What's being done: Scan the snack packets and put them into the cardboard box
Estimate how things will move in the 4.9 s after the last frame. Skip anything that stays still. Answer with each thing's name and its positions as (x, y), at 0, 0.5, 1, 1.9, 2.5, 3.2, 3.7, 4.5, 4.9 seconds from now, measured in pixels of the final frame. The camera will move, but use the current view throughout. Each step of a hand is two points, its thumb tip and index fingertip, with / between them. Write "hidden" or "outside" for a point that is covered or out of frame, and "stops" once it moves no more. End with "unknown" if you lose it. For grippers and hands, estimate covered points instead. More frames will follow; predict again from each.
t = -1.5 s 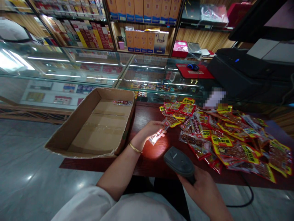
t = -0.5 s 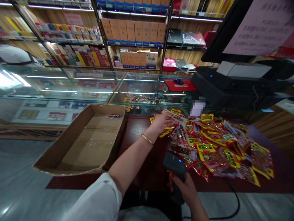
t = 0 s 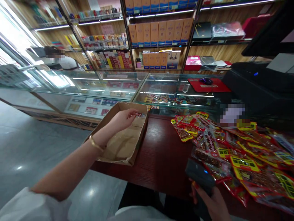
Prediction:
gray handheld barcode scanner: (200, 176) (196, 174) (199, 175) (207, 174) (205, 174) (213, 177) (207, 172) (144, 166) (145, 161)
slim clear snack packet: (137, 115) (136, 116) (172, 138) (172, 145) (172, 146) (197, 130) (206, 126) stops
slim clear snack packet: (211, 161) (211, 161) (211, 161) (211, 161) (211, 161) (211, 161) (208, 159) (203, 156) (190, 161)
right hand: (195, 183)/(191, 185) (191, 183)/(190, 188) (193, 183)/(191, 188) (200, 182)/(201, 186) (200, 183)/(200, 183) (211, 189)/(207, 185) (194, 181)/(197, 165) (206, 161)/(204, 152) (194, 148)/(188, 144)

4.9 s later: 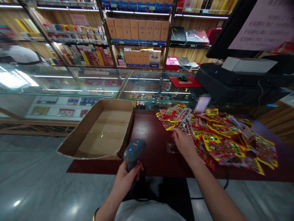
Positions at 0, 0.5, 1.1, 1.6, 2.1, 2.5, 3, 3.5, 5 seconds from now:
gray handheld barcode scanner: (134, 152) (139, 150) (138, 153) (139, 160) (140, 159) (140, 160) (141, 160) (141, 159) (136, 152)
slim clear snack packet: (174, 146) (173, 144) (159, 140) (157, 138) (157, 137) (157, 137) (158, 137) (157, 137) (111, 139)
left hand: (143, 163)/(140, 165) (143, 160)/(143, 156) (144, 163)/(142, 169) (143, 172)/(141, 176) (143, 173)/(141, 175) (144, 175)/(141, 177) (144, 174)/(142, 176) (145, 173)/(142, 174) (143, 162)/(140, 164)
right hand: (176, 134)/(172, 132) (180, 148)/(174, 141) (165, 140)/(161, 137) (162, 137)/(159, 135) (163, 137)/(159, 134) (163, 137)/(160, 134) (163, 137)/(160, 135) (163, 137)/(160, 135) (144, 131)/(141, 125)

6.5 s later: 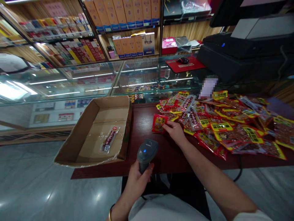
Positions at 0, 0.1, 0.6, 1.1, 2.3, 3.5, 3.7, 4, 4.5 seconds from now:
gray handheld barcode scanner: (147, 152) (145, 151) (144, 153) (148, 151) (141, 147) (142, 148) (143, 149) (143, 150) (139, 151)
slim clear snack packet: (187, 103) (187, 103) (187, 103) (187, 103) (187, 103) (165, 120) (162, 124) (160, 126) (160, 127)
small red snack packet: (159, 124) (158, 124) (158, 123) (157, 123) (133, 115) (118, 137) stops
left hand: (152, 165)/(149, 167) (151, 164)/(149, 166) (151, 166)/(148, 168) (152, 164)/(150, 164) (146, 157)/(145, 156) (148, 159)/(146, 161) (149, 161)/(146, 166) (148, 164)/(145, 165) (145, 166)/(141, 167)
right hand: (161, 125)/(159, 124) (160, 125)/(159, 125) (163, 123)/(162, 128) (161, 123)/(161, 129) (134, 112)/(131, 114) (166, 124)/(163, 115) (164, 128)/(161, 120) (163, 126)/(160, 122) (162, 125)/(160, 122)

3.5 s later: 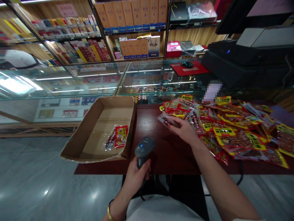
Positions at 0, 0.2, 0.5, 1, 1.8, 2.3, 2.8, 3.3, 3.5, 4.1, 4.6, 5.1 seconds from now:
slim clear snack packet: (168, 122) (165, 126) (163, 128) (162, 128) (161, 128) (162, 129) (115, 132) (99, 143) stops
slim clear snack packet: (195, 121) (195, 121) (195, 121) (195, 121) (195, 121) (195, 121) (195, 121) (195, 117) (193, 121) (160, 132) (159, 132) (158, 131)
left hand: (150, 159)/(148, 161) (152, 161)/(148, 166) (150, 164)/(147, 165) (148, 165)/(144, 167) (150, 165)/(145, 168) (151, 164)/(146, 167) (148, 165)/(144, 166) (147, 161)/(144, 164) (148, 163)/(145, 165) (148, 167)/(145, 170) stops
right hand: (170, 126)/(167, 116) (167, 129)/(164, 122) (166, 127)/(163, 124) (165, 127)/(163, 124) (166, 128)/(162, 124) (165, 127)/(163, 124) (127, 124)/(124, 115) (193, 121)/(200, 114) (190, 123)/(193, 115) (163, 131)/(159, 129) stops

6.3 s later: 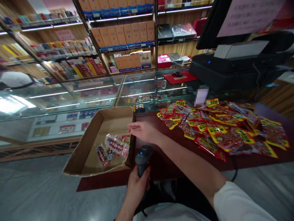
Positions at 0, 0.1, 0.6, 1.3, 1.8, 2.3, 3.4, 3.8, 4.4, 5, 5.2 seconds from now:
slim clear snack packet: (182, 109) (182, 109) (181, 108) (163, 128) (161, 131) (159, 130) (159, 130) (157, 130) (156, 128) (104, 164) (104, 164)
left hand: (150, 166)/(148, 165) (151, 166)/(149, 165) (151, 165)/(149, 164) (152, 166)/(149, 165) (153, 167)/(149, 172) (154, 168)/(151, 173) (152, 165)/(148, 168) (150, 165)/(147, 166) (150, 164)/(148, 164) stops
right hand: (130, 131)/(127, 127) (143, 125)/(140, 122) (181, 111)/(184, 107) (162, 129)/(162, 128) (162, 131)/(162, 128) (162, 131)/(160, 128) (161, 131)/(161, 128) (162, 132)/(161, 128) (156, 129)/(158, 125) (170, 114)/(170, 107) (170, 115)/(170, 109)

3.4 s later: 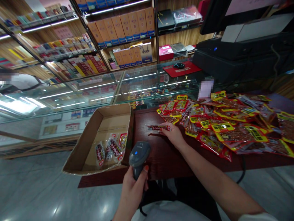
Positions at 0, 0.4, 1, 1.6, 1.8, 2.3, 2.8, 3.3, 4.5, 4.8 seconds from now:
gray handheld barcode scanner: (139, 154) (139, 154) (141, 155) (141, 154) (140, 154) (140, 154) (141, 154) (144, 156) stops
slim clear snack packet: (158, 128) (157, 128) (155, 126) (102, 163) stops
small red snack packet: hidden hidden hidden (167, 109) (167, 109) (161, 121) (158, 131) (157, 126) (157, 129) (158, 128)
left hand: (148, 166)/(145, 168) (146, 165)/(144, 166) (147, 165)/(146, 163) (148, 164)/(146, 162) (148, 164)/(146, 162) (148, 164)/(146, 162) (149, 164)/(147, 163) (151, 169)/(149, 172) (153, 175)/(150, 177) (152, 171)/(149, 173)
right hand: (160, 129)/(161, 126) (161, 130)/(160, 126) (154, 128)/(156, 123) (170, 110)/(170, 103) (170, 111)/(170, 105) (165, 123)/(163, 119) (160, 130)/(161, 118) (159, 128)/(160, 123) (162, 128)/(161, 128) (162, 128)/(161, 126)

